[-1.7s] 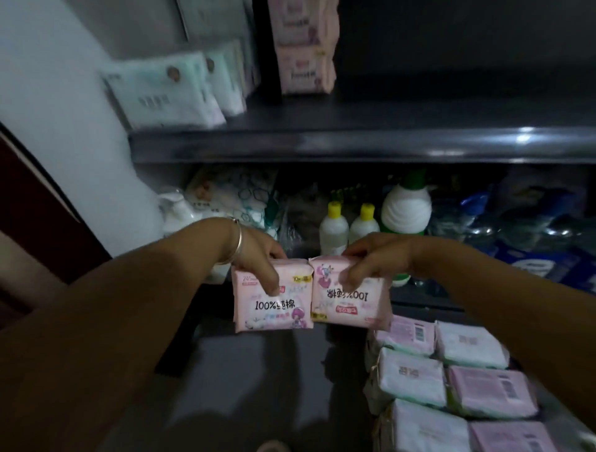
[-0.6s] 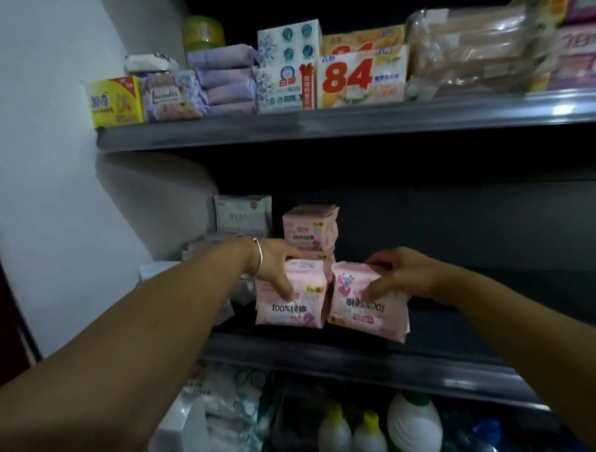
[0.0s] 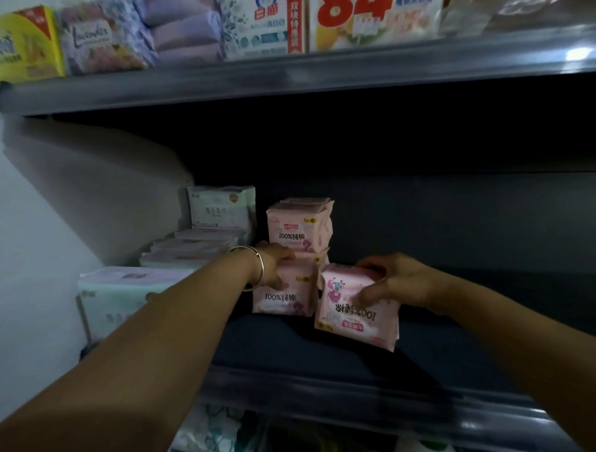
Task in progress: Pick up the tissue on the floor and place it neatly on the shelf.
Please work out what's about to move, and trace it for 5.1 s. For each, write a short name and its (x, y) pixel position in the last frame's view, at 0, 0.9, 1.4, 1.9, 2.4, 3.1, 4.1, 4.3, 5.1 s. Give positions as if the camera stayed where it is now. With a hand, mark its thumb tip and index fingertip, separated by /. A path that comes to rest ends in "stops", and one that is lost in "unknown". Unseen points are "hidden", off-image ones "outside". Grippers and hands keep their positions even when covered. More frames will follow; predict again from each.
pink tissue pack: (285, 289) (287, 268) stops
pink tissue pack: (359, 307) (284, 321) (268, 296) (266, 292) (281, 314) (285, 308) stops
left hand: (285, 288)/(294, 255) (259, 335)/(267, 276) (257, 293)/(259, 243) (259, 305)/(265, 256) (259, 332)/(251, 274) outside/(275, 403) outside outside outside
right hand: (353, 304)/(349, 277) (275, 329)/(278, 280) (265, 297)/(268, 268) (278, 301)/(298, 247) (283, 322)/(297, 279) outside/(410, 443) outside outside outside

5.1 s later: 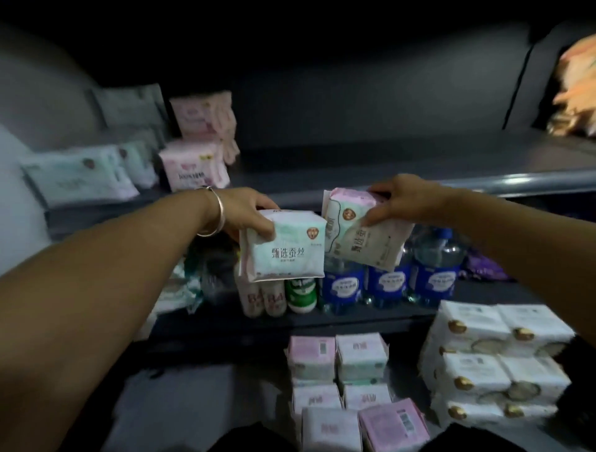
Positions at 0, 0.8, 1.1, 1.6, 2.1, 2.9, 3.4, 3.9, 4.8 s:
mint green tissue pack: (285, 246) (268, 131) (272, 133) (277, 127) (274, 124) (263, 101) (263, 101) (263, 101) (269, 132)
mint green tissue pack: (367, 229) (332, 136) (323, 129) (316, 131) (311, 133) (302, 114) (310, 127) (308, 121) (315, 140)
left hand: (271, 237)/(285, 221) (263, 142)/(266, 123) (265, 147)/(266, 125) (270, 147)/(272, 118) (268, 140)/(269, 112) (298, 131)/(282, 104) (285, 116)/(288, 110) (306, 122)/(298, 105) (276, 148)/(276, 139)
right hand: (360, 221)/(363, 209) (329, 140)/(333, 129) (320, 132)/(321, 119) (313, 133)/(313, 121) (308, 133)/(307, 119) (325, 106)/(316, 116) (317, 116)/(328, 112) (316, 132)/(323, 110) (315, 135)/(333, 114)

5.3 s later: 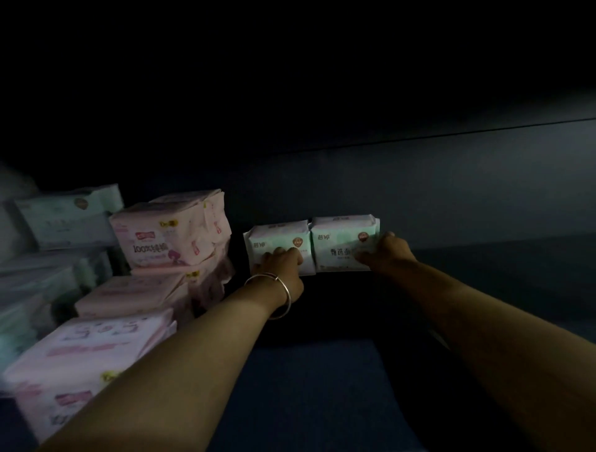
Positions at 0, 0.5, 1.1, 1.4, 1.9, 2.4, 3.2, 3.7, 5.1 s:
mint green tissue pack: (279, 249) (278, 236) stops
mint green tissue pack: hidden hidden outside outside outside outside (277, 339) (299, 292) (328, 234)
mint green tissue pack: hidden hidden outside outside outside hidden (454, 295) (369, 270) (362, 269)
left hand: (293, 277)/(299, 256) (324, 353)/(330, 312) outside outside outside outside (285, 338)/(310, 236) (302, 286)/(308, 230) (321, 264)/(292, 197)
right hand: (356, 255)/(377, 243) (450, 365)/(415, 327) outside outside outside unknown

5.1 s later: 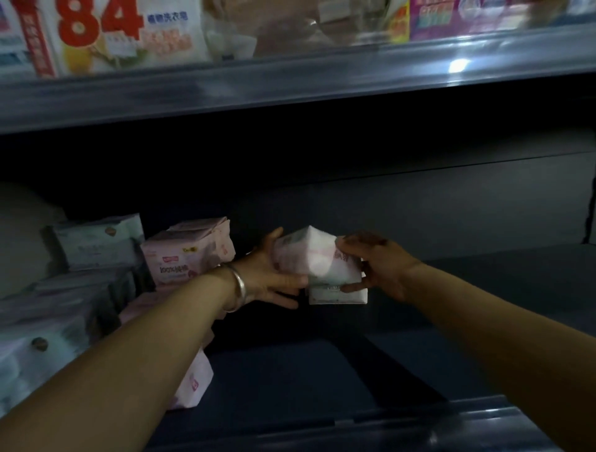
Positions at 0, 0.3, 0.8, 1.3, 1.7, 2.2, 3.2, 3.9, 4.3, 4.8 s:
mint green tissue pack: (315, 257) (311, 277) (287, 299) (280, 261) (275, 286) (275, 282) hidden hidden (273, 259) (273, 259)
mint green tissue pack: outside outside outside outside outside outside outside outside outside (321, 419)
mint green tissue pack: outside outside outside outside outside outside outside outside outside (509, 412)
left hand: (309, 281)/(287, 227) (294, 257)/(296, 248) (283, 298)/(285, 271) (262, 313)/(261, 310) (258, 315)/(262, 306) (266, 317)/(272, 306) outside outside outside (335, 423)/(326, 346)
right hand: (335, 245)/(335, 250) (332, 260)/(337, 254) (291, 297)/(294, 254) (286, 279)/(292, 251) (283, 284)/(282, 251) (293, 295)/(285, 255) outside outside outside (499, 404)/(462, 352)

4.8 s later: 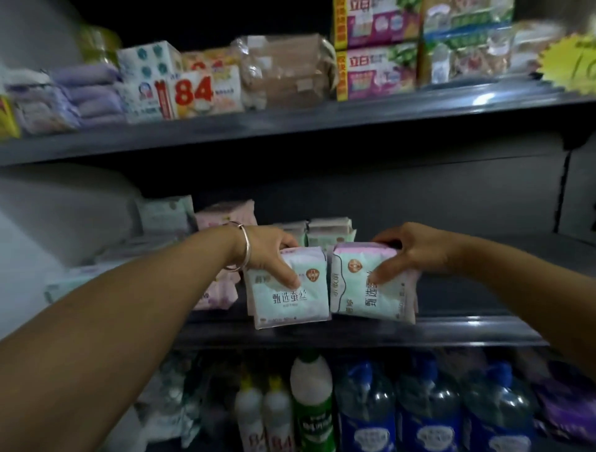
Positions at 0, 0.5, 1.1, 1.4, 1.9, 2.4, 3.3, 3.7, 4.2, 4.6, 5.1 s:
mint green tissue pack: (290, 288) (276, 260) (282, 260) stops
mint green tissue pack: (374, 282) (350, 254) (338, 253) (336, 248) (328, 235) (320, 228) (330, 259) stops
left hand: (296, 289)/(300, 263) (284, 263)/(288, 232) (286, 257)/(293, 234) (288, 259)/(296, 229) (311, 211)/(318, 228) (309, 224)/(310, 206) (290, 254)/(301, 245) (308, 303)/(311, 288) outside outside outside
right hand: (374, 282)/(369, 265) (346, 254)/(346, 235) (334, 253)/(334, 234) (333, 248)/(336, 230) (332, 244)/(338, 223) (343, 222)/(346, 204) (330, 249)/(333, 231) (340, 308)/(336, 284) outside outside outside

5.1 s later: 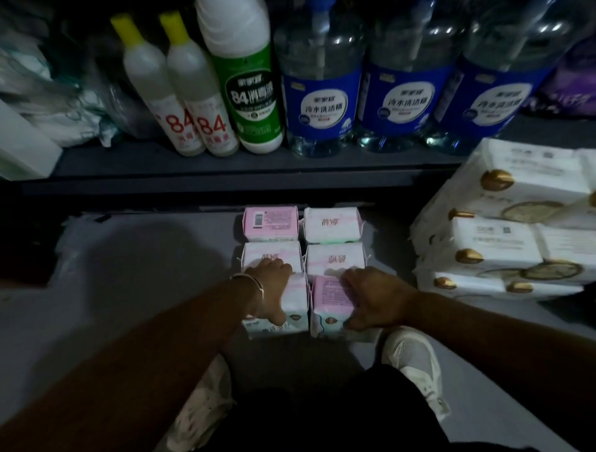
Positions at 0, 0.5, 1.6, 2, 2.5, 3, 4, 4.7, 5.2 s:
mint green tissue pack: (277, 306) (154, 113) hidden outside outside outside outside outside outside
mint green tissue pack: (343, 307) (365, 97) hidden hidden outside outside hidden outside outside
left hand: (286, 319)/(291, 275) (197, 124)/(224, 88) unknown
right hand: (342, 320)/(337, 281) (372, 90)/(348, 50) unknown

